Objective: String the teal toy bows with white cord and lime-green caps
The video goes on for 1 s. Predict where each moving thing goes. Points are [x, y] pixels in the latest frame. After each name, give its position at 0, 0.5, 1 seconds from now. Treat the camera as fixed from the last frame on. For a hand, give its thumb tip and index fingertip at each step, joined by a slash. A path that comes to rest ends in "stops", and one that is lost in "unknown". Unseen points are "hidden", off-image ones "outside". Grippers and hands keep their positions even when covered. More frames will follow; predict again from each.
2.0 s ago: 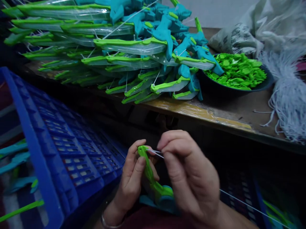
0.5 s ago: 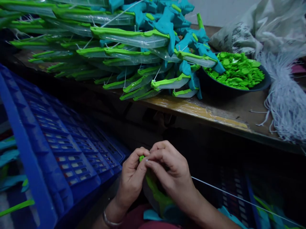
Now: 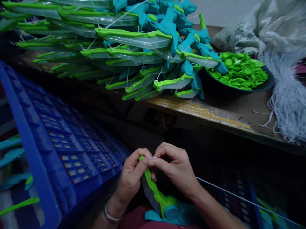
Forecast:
right hand: [147, 161]/[157, 166] [159, 160]/[152, 163] [159, 157]/[155, 162]

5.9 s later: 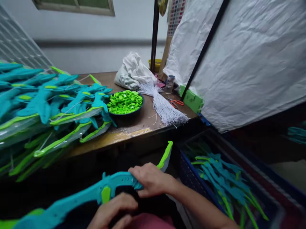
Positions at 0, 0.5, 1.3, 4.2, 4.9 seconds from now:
teal and lime toy bow: [105, 190] [121, 195] [108, 192] [107, 213] [104, 219]
white cord: hidden hidden [156, 118] [171, 158] [157, 167]
left hand: [130, 208]/[138, 200] [136, 191]/[141, 173] [127, 180]/[121, 178] [123, 212]/[128, 204] [129, 212]/[130, 206]
right hand: [136, 193]/[131, 176] [143, 194]/[140, 183] [153, 122]/[156, 124] unknown

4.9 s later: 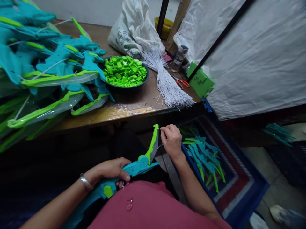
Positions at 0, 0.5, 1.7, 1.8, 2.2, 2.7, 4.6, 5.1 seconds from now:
teal and lime toy bow: [108, 188] [107, 189] [109, 191] [109, 191] [109, 192] [110, 192] [129, 174] [110, 184]
white cord: [159, 146] [157, 146] [124, 187] [124, 187] [125, 188] [125, 187] hidden [146, 149]
left hand: [132, 183]/[131, 177] [131, 183]/[130, 177] [132, 181]/[130, 176] [132, 181]/[131, 176] [133, 181]/[131, 175] [133, 180]/[130, 176] [48, 177]/[40, 180] outside/[8, 195]

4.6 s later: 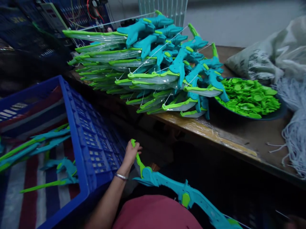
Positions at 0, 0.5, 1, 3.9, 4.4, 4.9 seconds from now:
teal and lime toy bow: [186, 196] [206, 206] [155, 192] hidden [177, 200] [176, 197]
white cord: hidden [292, 228] [205, 204] hidden [226, 200] [228, 205]
left hand: [141, 140]/[136, 138] [138, 139]/[144, 142] [125, 171]/[144, 176] unknown

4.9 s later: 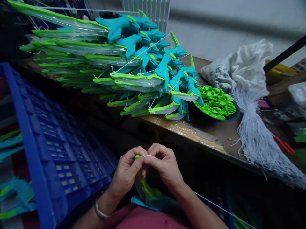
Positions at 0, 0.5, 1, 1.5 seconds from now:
right hand: [143, 158]/[151, 161] [151, 160]/[148, 163] stops

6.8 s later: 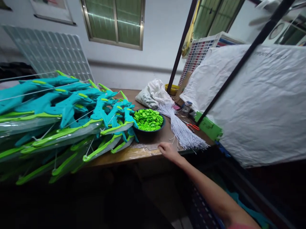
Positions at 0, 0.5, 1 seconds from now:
right hand: [159, 148]/[160, 149] [173, 135]/[175, 134] unknown

